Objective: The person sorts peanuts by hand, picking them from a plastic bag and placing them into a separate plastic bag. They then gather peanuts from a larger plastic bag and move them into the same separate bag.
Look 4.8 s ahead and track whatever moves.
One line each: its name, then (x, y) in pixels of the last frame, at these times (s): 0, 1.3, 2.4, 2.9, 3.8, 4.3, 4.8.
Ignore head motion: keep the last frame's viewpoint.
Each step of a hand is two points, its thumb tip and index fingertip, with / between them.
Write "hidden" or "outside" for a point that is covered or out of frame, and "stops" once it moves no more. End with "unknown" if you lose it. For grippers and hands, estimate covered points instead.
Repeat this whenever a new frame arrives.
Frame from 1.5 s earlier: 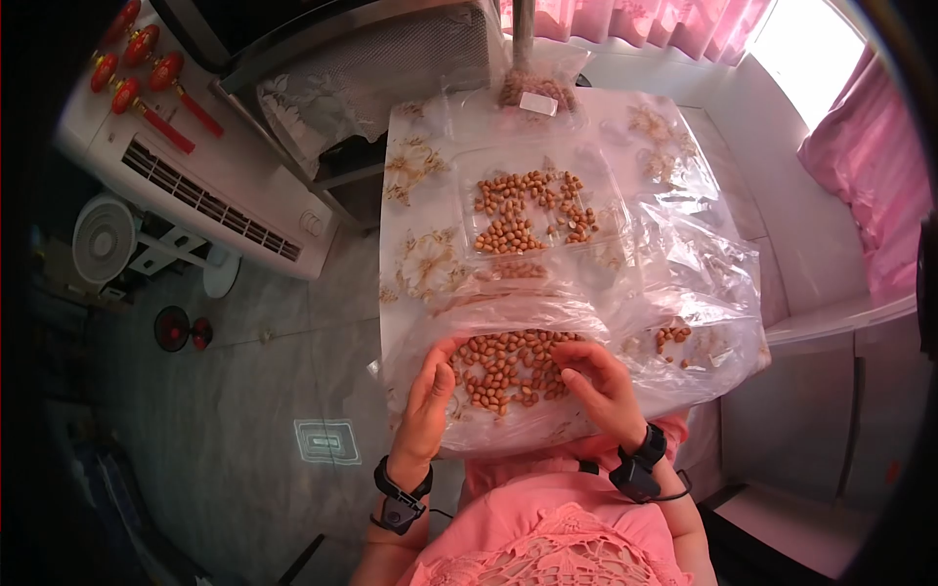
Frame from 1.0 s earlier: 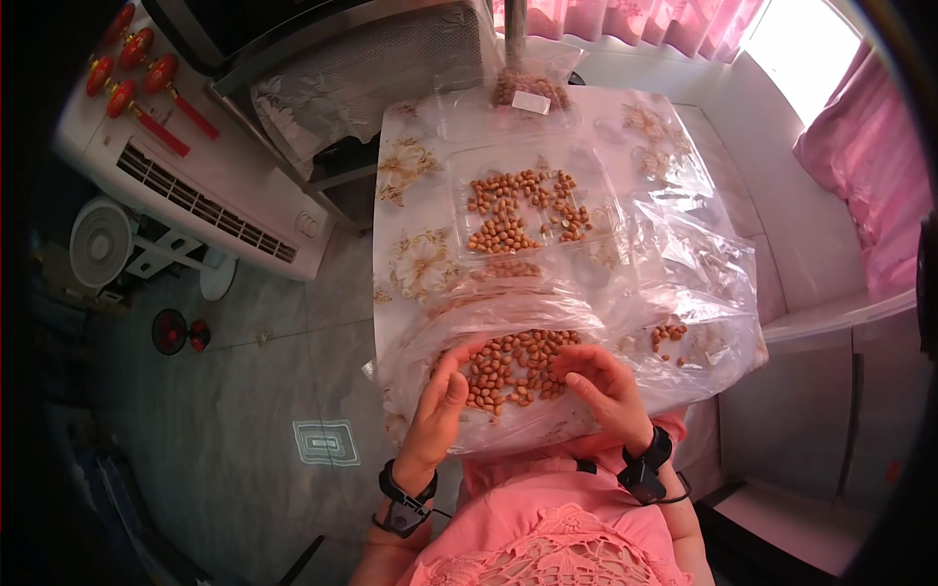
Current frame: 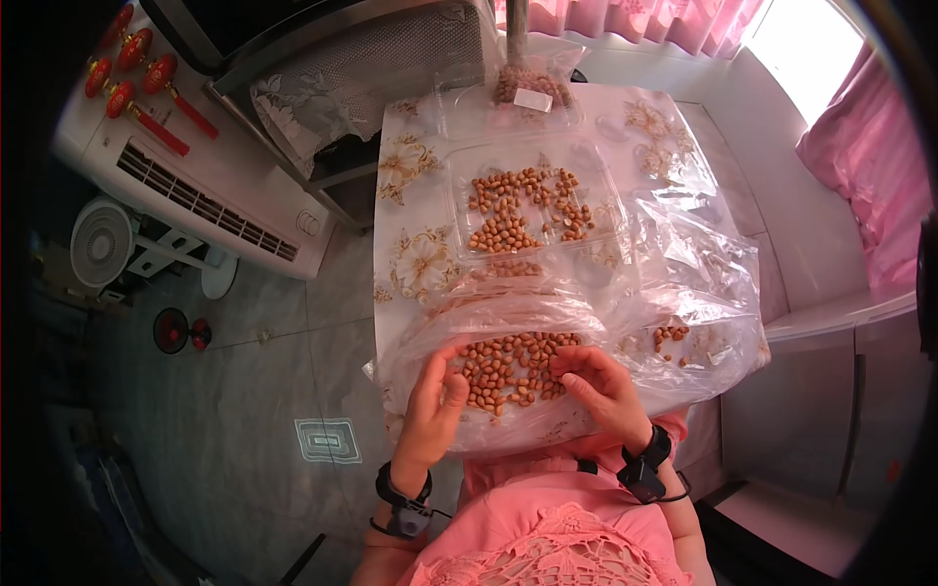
left hand: (457, 372)/(468, 343) (470, 367)/(472, 353) (529, 385)/(537, 369) (533, 386)/(538, 367) (633, 387)/(641, 370) (658, 380)/(663, 357) (650, 375)/(655, 354)
right hand: (565, 379)/(558, 353) (564, 380)/(557, 358) (594, 386)/(584, 370) (595, 383)/(586, 364) (711, 366)/(709, 353) (685, 379)/(681, 364) (709, 348)/(704, 338)

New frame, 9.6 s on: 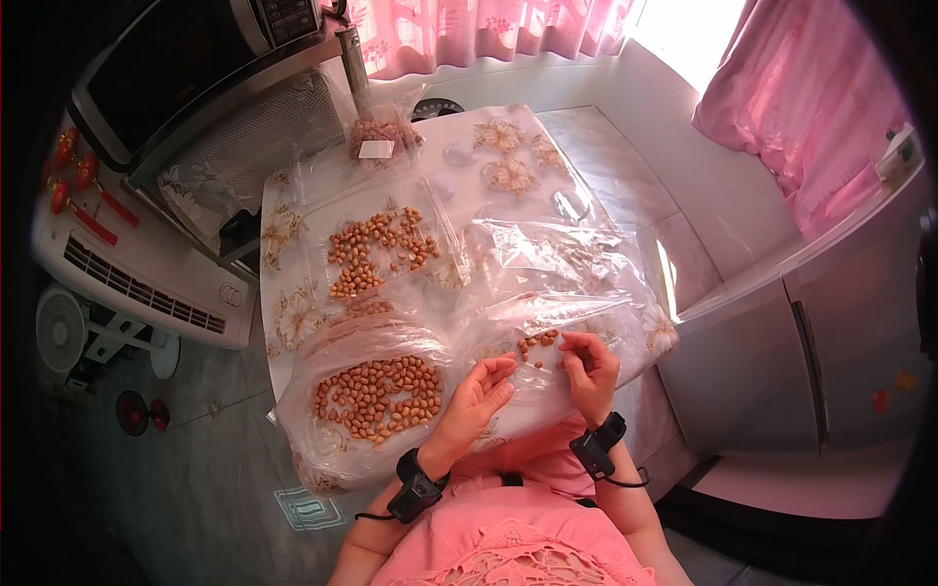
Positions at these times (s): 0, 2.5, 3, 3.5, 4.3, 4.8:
right hand: (571, 352)/(564, 336) (568, 352)/(564, 337) (590, 353)/(588, 342) (597, 355)/(598, 342) (539, 387)/(536, 376) (574, 367)/(572, 357)

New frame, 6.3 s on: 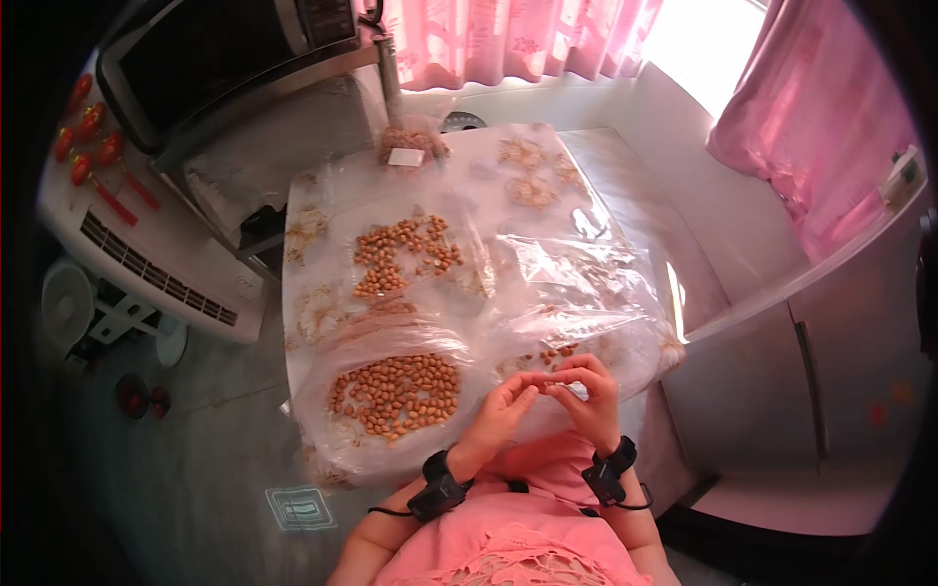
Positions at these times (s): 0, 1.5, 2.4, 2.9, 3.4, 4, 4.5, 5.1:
reddish-brown peanut: (544, 382) (378, 295) hidden hidden hidden hidden hidden hidden
left hand: (535, 388)/(547, 379) (368, 301)/(376, 289) (524, 375)/(535, 364) (525, 373)/(530, 364) (524, 372)/(526, 358) stops
right hand: (548, 389)/(553, 376) (567, 352)/(566, 350) (567, 357)/(569, 347) (564, 361)/(568, 352) (571, 361)/(571, 351) (596, 350)/(598, 340) (569, 366)/(566, 356) (571, 356)/(570, 348)

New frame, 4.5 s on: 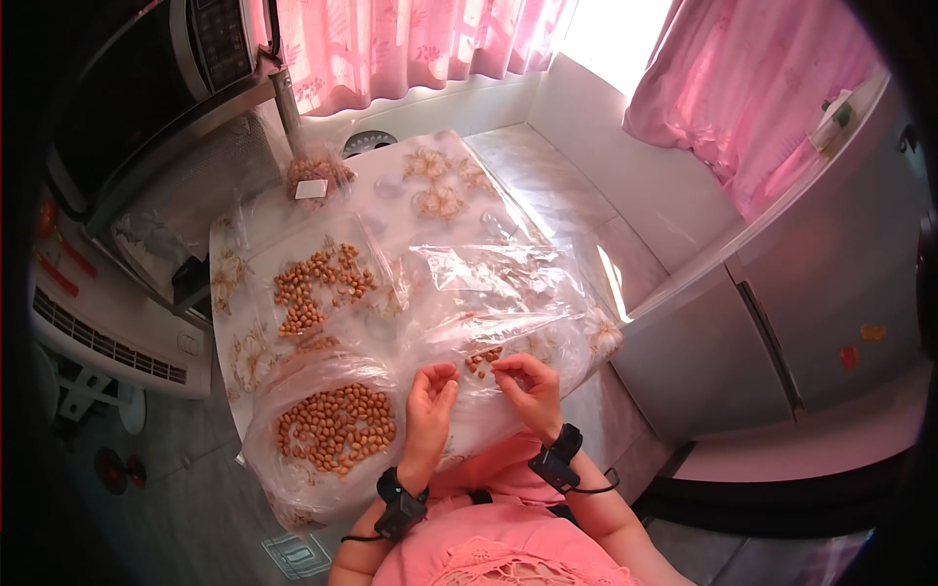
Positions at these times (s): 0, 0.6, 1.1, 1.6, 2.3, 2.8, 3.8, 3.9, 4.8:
reddish-brown peanut: hidden hidden hidden hidden hidden hidden (368, 401) (349, 409) hidden
left hand: (454, 381)/(451, 368) (454, 386)/(451, 371) (450, 385)/(442, 367) (466, 387)/(453, 360) (461, 388)/(461, 378) (456, 388)/(454, 371) (369, 400)/(388, 410) (342, 403)/(365, 415) (420, 384)/(437, 375)

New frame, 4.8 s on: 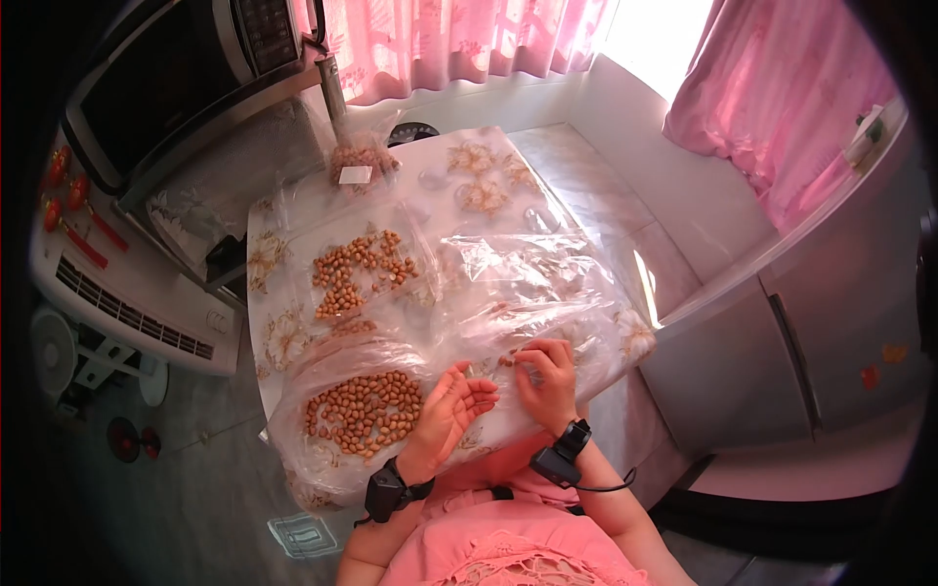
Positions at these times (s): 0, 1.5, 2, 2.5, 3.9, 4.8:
reddish-brown peanut: hidden (504, 377) (498, 387) (494, 392) (350, 291) hidden
left hand: (454, 373)/(471, 365) (487, 388)/(501, 376) (485, 389)/(499, 375) (486, 392)/(497, 380) (335, 299)/(342, 286) (496, 380)/(504, 370)
right hand: (520, 369)/(519, 355) (510, 380)/(516, 372) (513, 387)/(510, 375) (520, 380)/(518, 368) (523, 369)/(524, 360) (512, 374)/(514, 366)

